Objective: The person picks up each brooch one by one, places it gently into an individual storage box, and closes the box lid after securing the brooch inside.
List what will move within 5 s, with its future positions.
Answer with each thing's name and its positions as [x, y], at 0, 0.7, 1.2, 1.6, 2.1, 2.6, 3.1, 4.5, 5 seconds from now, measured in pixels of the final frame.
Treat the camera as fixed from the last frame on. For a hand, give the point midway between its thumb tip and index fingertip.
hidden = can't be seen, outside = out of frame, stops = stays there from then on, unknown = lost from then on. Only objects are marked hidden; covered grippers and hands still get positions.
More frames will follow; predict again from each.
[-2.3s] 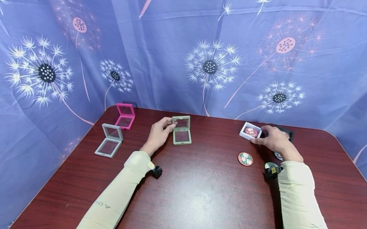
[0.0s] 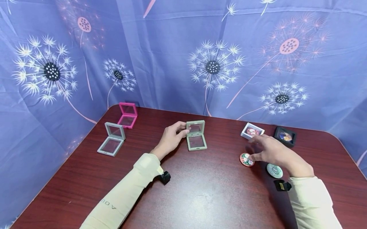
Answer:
round red and green brooch: [247, 160] [247, 159] [247, 159] [247, 159] [246, 159] [247, 157] [246, 157] [241, 152] [235, 148]
left hand: [190, 128] [194, 139] [193, 143] stops
right hand: [251, 152] [248, 156] [249, 158] [249, 161] [249, 160] [248, 159] [249, 155] [243, 151] [238, 151]

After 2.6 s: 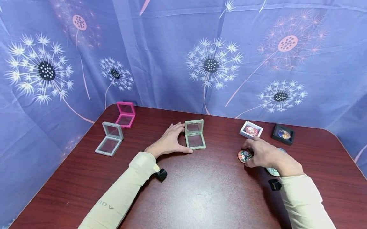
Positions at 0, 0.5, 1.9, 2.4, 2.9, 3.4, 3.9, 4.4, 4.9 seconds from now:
round red and green brooch: [245, 156] [244, 155] [240, 151] [234, 147] [226, 144] [221, 140] [216, 138] [209, 137] [205, 138]
right hand: [247, 158] [248, 154] [241, 150] [237, 149] [228, 146] [225, 143] [219, 141] [213, 140] [208, 140]

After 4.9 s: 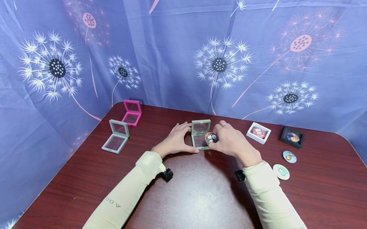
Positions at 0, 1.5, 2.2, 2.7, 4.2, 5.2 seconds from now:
round red and green brooch: [211, 138] [205, 138] [204, 138] [203, 138] stops
right hand: [214, 140] [209, 141] [208, 141] [207, 140] stops

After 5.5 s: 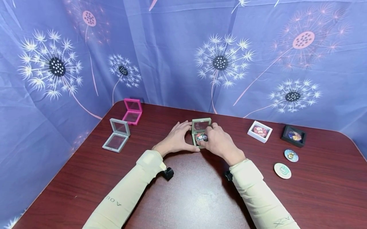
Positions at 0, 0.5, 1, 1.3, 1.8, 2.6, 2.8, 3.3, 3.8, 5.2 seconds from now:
right hand: [204, 140] [211, 129] [209, 124] [210, 124] [211, 123] [212, 130] [212, 133] [211, 137] [211, 138] [210, 140]

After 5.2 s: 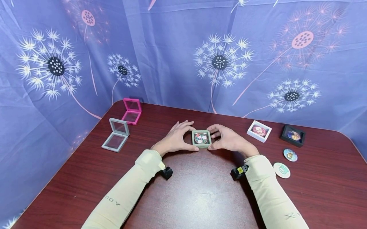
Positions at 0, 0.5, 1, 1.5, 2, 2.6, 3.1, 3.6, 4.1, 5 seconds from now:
green frame storage box: [201, 139] [201, 139] [201, 139] [201, 139] [201, 138] [202, 138] [206, 136] [209, 135] [210, 134] [214, 132]
round red and green brooch: [201, 138] [201, 138] [201, 138] [201, 138] [201, 138] [202, 138] [206, 135] [209, 134] [210, 134] [214, 131]
right hand: [209, 140] [210, 140] [210, 140] [210, 140] [209, 140] [211, 139] [215, 138] [217, 137] [219, 136] [223, 134]

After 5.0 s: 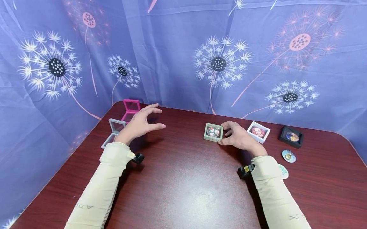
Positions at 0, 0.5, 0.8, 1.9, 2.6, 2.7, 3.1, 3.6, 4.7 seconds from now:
left hand: [165, 119] [156, 122] [150, 125] [127, 122] [119, 123] [118, 124] [117, 126] [115, 127] [117, 131]

